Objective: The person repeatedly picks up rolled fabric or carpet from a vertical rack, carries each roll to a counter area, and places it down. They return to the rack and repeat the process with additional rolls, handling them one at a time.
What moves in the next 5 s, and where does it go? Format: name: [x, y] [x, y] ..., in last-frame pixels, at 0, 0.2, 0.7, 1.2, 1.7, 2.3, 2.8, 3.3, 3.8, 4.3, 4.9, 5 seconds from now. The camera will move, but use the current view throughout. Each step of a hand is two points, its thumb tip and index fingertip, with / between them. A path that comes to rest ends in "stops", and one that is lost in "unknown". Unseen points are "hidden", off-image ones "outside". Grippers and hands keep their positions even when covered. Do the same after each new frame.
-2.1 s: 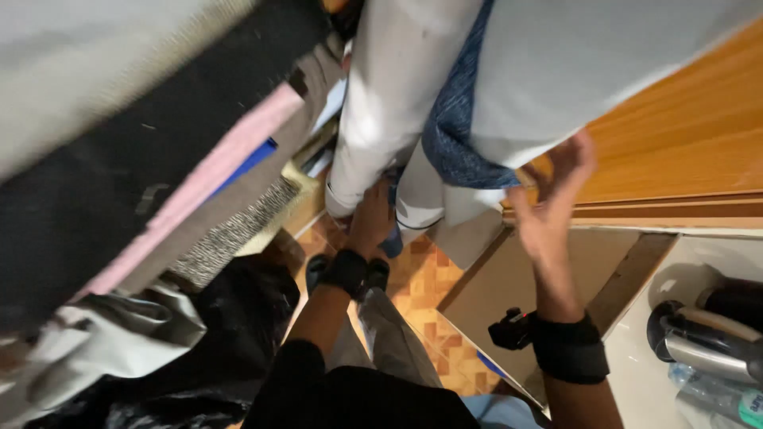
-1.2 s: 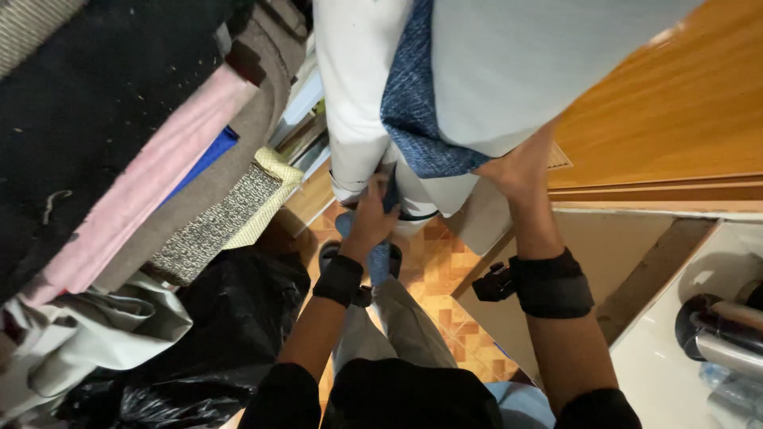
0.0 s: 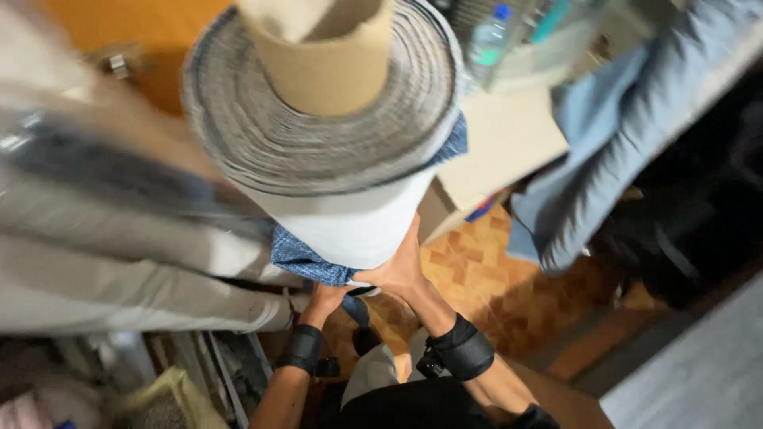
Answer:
blue denim-pattern fabric roll with white backing: [352, 214] [412, 195] [685, 164] [719, 119] [755, 58] [738, 21] [731, 11] [736, 3] outside outside [680, 39] [667, 45]
left hand: [359, 282]/[348, 258] [401, 288]/[388, 259] [515, 273]/[513, 247] [570, 220]/[572, 210] [599, 198]/[604, 178] [599, 175]/[602, 147] [593, 165]/[590, 140] [602, 171]/[599, 144] [598, 136]/[585, 106] [680, 64]/[668, 20] [720, 33]/outside [717, 36]/outside
right hand: [346, 274]/[404, 198] [410, 263]/[472, 195] [626, 230]/[714, 200] [695, 169]/outside [707, 109]/outside [679, 85]/[757, 54] [667, 79]/[751, 48] [683, 83]/[754, 57] outside outside outside outside

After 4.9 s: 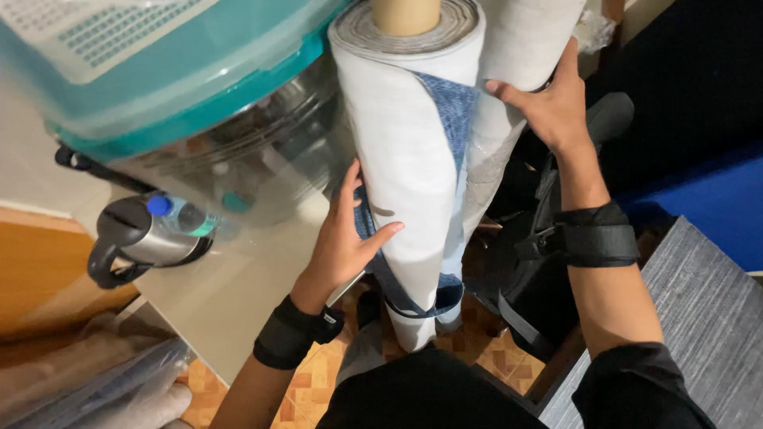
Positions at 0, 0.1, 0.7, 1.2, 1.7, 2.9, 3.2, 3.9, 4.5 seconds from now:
blue denim-pattern fabric roll with white backing: [405, 179] [399, 183] [368, 205] [365, 177] stops
left hand: [399, 226]/[354, 159] [397, 230]/[350, 162] [369, 248]/[309, 189] [356, 261]/[292, 203] [311, 290]/[258, 244] outside outside outside outside
right hand: [493, 87]/[549, 32] [488, 92]/[542, 38] [456, 141]/[505, 87] [469, 152]/[506, 67] [493, 185]/[548, 111] outside outside outside outside

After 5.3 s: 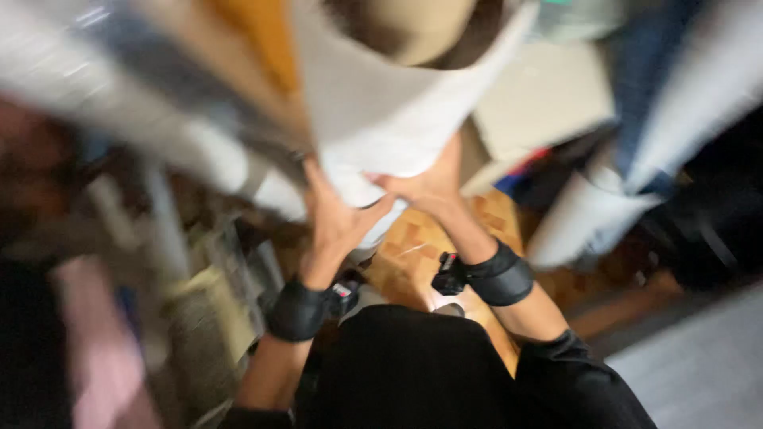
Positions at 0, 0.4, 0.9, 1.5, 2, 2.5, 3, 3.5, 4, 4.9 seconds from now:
brown leatherette roll with white backing: [376, 149] [501, 172] [672, 214] outside outside [702, 160] [680, 145] [674, 152] [689, 165] [689, 165]
left hand: [388, 190]/[325, 146] [557, 235]/[509, 165] [745, 261]/[750, 192] outside outside outside outside outside/[750, 64] [720, 102]/[708, 68] [405, 164]/[387, 161]
right hand: [371, 174]/[399, 109] [560, 217]/[641, 135] outside outside outside outside outside outside outside [489, 110]/[489, 98]

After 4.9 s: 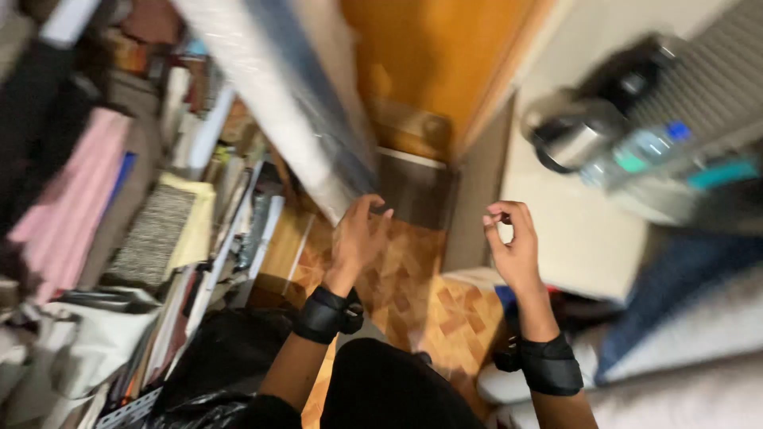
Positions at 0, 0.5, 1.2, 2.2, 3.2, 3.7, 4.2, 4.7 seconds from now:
blue fabric roll in loose clear plastic: [304, 95] [304, 95] [295, 25] [385, 108] [603, 301] [680, 375] [700, 304] [734, 311]
left hand: [390, 212]/[380, 200] [244, 149]/[230, 142] [239, 77]/[225, 69] [351, 125]/[328, 76] [587, 325]/[588, 301] [675, 385]/[689, 363] [713, 313]/[726, 283] [719, 297]/[756, 246]
right hand: [487, 218]/[492, 208] [327, 101]/[330, 83] outside [334, 104]/[346, 69] [604, 313]/[654, 294] [710, 384]/outside [732, 295]/outside [753, 295]/outside

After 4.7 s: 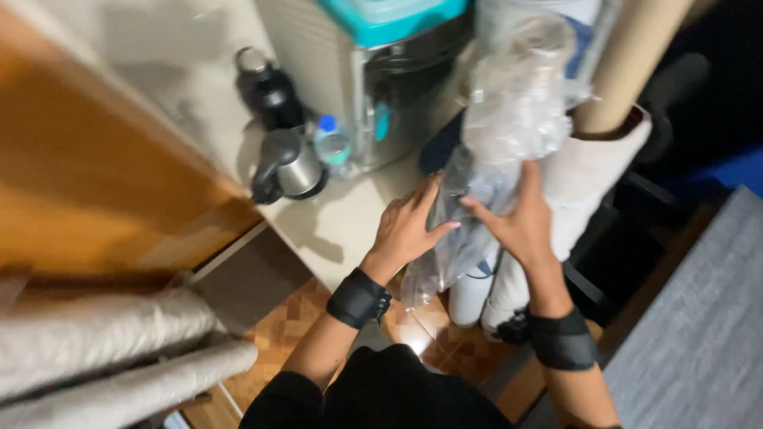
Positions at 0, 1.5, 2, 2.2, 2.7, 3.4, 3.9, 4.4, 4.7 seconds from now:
white fabric roll in tight plastic wrap: [143, 391] [143, 391] [143, 391] outside outside [95, 344] [254, 325] [370, 321] [421, 294]
left hand: [455, 222]/[433, 171] outside outside outside outside outside outside/[147, 413] outside/[332, 386] [424, 384]/[409, 346]
right hand: [465, 204]/[525, 153] [54, 406]/[40, 402] outside outside outside [110, 416]/[89, 372] [235, 426]/[241, 380] [375, 422]/[391, 358] [444, 389]/[469, 321]

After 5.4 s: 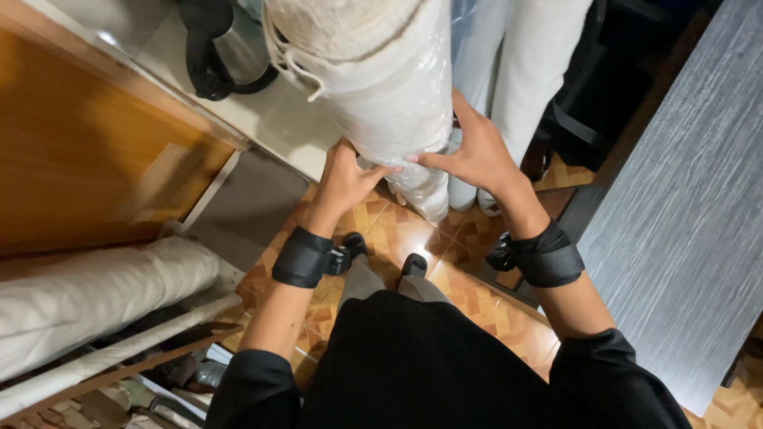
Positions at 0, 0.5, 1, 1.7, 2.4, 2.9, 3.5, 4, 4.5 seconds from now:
white fabric roll in tight plastic wrap: [393, 107] [537, 144] [631, 269] [583, 195] [417, 108] [403, 100] [431, 72] stops
left hand: [401, 169]/[378, 133] [468, 199]/[463, 137] [577, 287]/[606, 201] [519, 228]/[526, 139] [411, 139]/[399, 108] [372, 127]/[349, 82] [285, 191]/[248, 161] [129, 393]/[89, 392] outside
right hand: [412, 162]/[435, 81] [484, 190]/[506, 159] [597, 282]/[651, 273] [548, 222]/[584, 184] [414, 133]/[460, 49] [413, 125]/[439, 69] [362, 179]/[365, 174] [212, 290]/[207, 277] [48, 356]/[33, 342]

